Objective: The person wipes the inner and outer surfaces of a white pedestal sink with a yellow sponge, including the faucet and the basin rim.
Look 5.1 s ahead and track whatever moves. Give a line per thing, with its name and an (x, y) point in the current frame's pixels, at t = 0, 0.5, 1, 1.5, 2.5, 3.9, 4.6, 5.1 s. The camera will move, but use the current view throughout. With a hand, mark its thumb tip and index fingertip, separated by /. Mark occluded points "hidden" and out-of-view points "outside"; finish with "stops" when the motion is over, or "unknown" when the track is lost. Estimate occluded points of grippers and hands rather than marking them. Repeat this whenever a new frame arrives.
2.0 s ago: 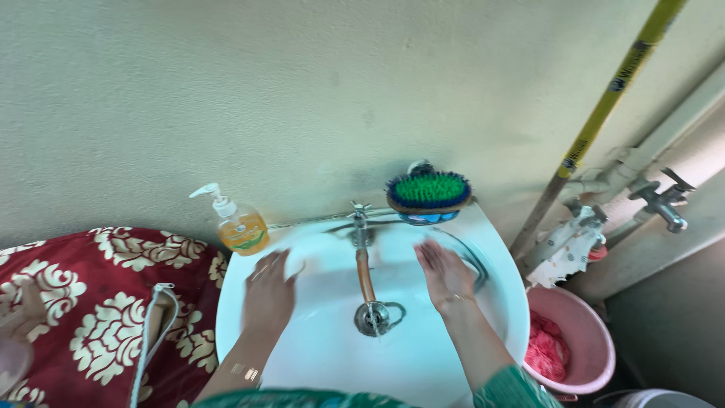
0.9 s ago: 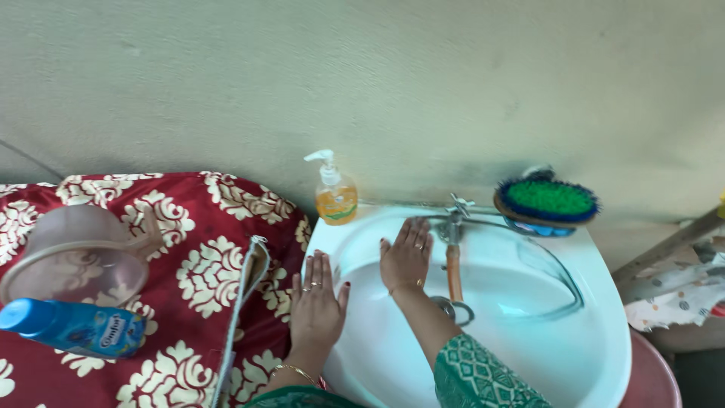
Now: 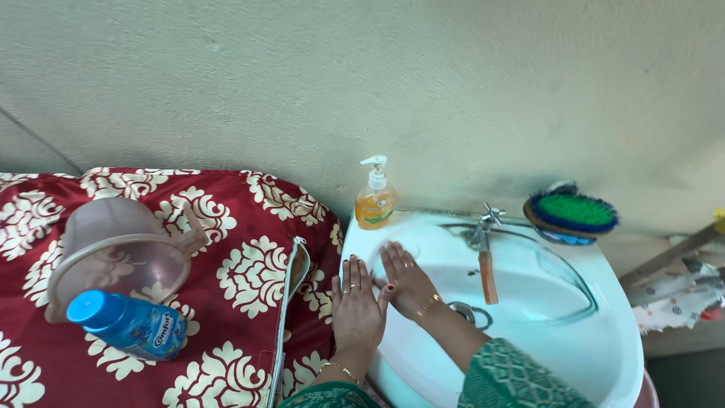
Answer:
left hand: (388, 288)/(357, 263) (391, 281)/(359, 257) (391, 281)/(363, 259) (373, 282)/(366, 255) (395, 339)/(383, 288) (490, 271)/(483, 244) (452, 261)/(441, 237) (449, 262)/(441, 237)
right hand: (377, 276)/(389, 245) (414, 257)/(411, 241) (396, 277)/(403, 248) (373, 327)/(372, 286) (602, 381)/(605, 348) (500, 268)/(511, 240) (535, 272)/(545, 253) (534, 276)/(547, 255)

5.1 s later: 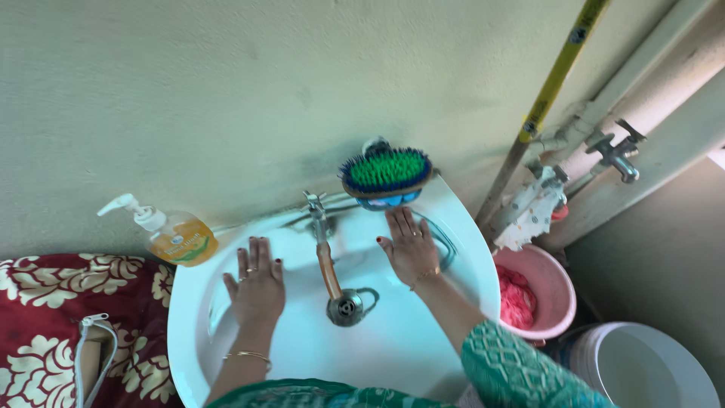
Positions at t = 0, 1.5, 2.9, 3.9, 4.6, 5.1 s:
left hand: (277, 260)/(263, 236) (277, 253)/(225, 237) (258, 282)/(242, 250) (285, 285)/(260, 233) (290, 289)/(295, 246) (301, 283)/(293, 244)
right hand: (373, 243)/(383, 215) (388, 223)/(401, 195) (364, 256)/(377, 202) (379, 259)/(391, 203) (354, 284)/(341, 240) (349, 276)/(353, 226)

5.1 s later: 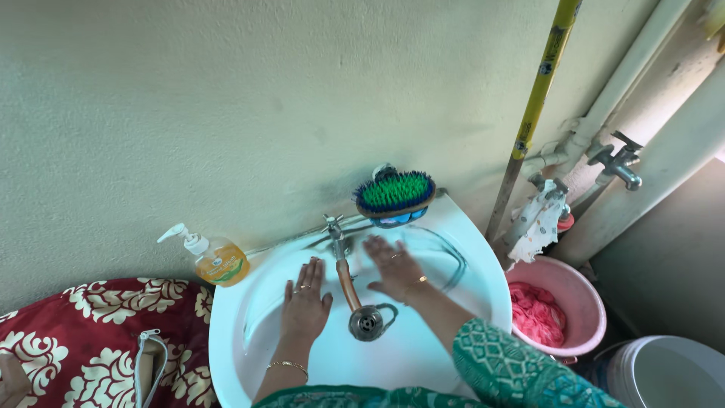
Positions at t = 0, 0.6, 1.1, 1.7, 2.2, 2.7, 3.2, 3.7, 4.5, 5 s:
left hand: (325, 299)/(316, 264) (296, 313)/(269, 284) (288, 327)/(261, 297) (303, 288)/(283, 258) (304, 294)/(289, 261) (305, 299)/(288, 261) (305, 300)/(289, 260) (305, 301)/(290, 261) (299, 307)/(288, 261) (298, 301)/(288, 259)
right hand: (368, 291)/(369, 246) (436, 290)/(447, 249) (449, 303)/(460, 258) (396, 259)/(407, 230) (431, 278)/(445, 249) (368, 276)/(384, 226) (376, 267)/(378, 222) (378, 274)/(397, 226) (422, 264)/(412, 224) (399, 269)/(403, 221)

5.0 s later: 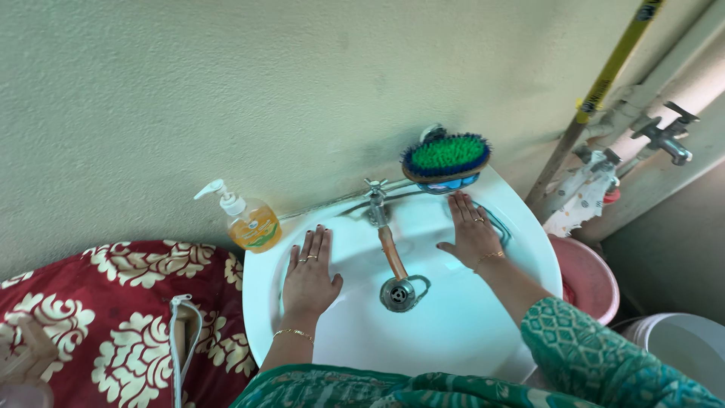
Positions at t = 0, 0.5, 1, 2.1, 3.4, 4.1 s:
left hand: (336, 276)/(326, 230) (338, 276)/(330, 230) (338, 278)/(329, 229) (384, 270)/(360, 238) (376, 284)/(350, 226) (377, 269)/(369, 235)
right hand: (440, 245)/(448, 194) (493, 272)/(497, 223) (484, 252)/(480, 206) (394, 270)/(394, 227) (420, 257)/(396, 214) (414, 254)/(395, 218)

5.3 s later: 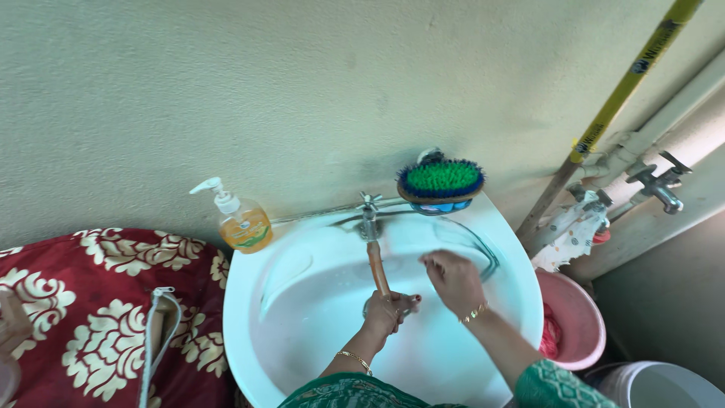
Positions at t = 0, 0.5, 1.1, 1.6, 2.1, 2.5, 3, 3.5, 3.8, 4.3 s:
left hand: (412, 298)/(408, 311) (372, 312)/(375, 310) (364, 310)/(378, 297) (366, 301)/(378, 291) (405, 301)/(411, 289) (410, 277)/(414, 271) (364, 313)/(380, 293) (368, 312)/(380, 297) (400, 275)/(413, 272) (390, 307)/(402, 305)
right hand: (428, 265)/(424, 261) (379, 327)/(373, 328) (393, 305)/(377, 304) (406, 298)/(387, 291) (435, 292)/(420, 286) (426, 272)/(416, 265) (404, 298)/(388, 297) (407, 298)/(391, 294) (433, 272)/(418, 265) (414, 303)/(400, 301)

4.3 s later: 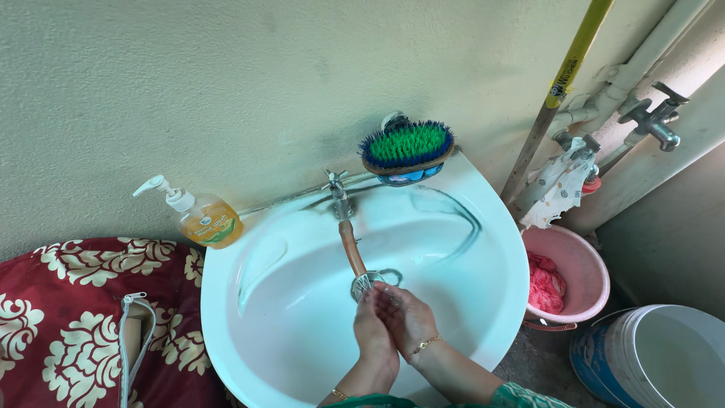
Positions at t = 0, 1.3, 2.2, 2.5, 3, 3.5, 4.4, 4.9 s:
left hand: (370, 292)/(382, 288) (387, 238)/(402, 232) (344, 293)/(356, 277) (380, 273)/(388, 271) (386, 301)/(389, 283) (292, 346)/(277, 315) (271, 353)/(222, 326) (263, 347)/(214, 329)
right hand: (396, 285)/(382, 284) (437, 237)/(423, 227) (384, 281)/(367, 275) (408, 265)/(397, 262) (409, 277)/(393, 277) (371, 288)/(361, 290) (349, 286)/(343, 288) (361, 286)/(348, 290)

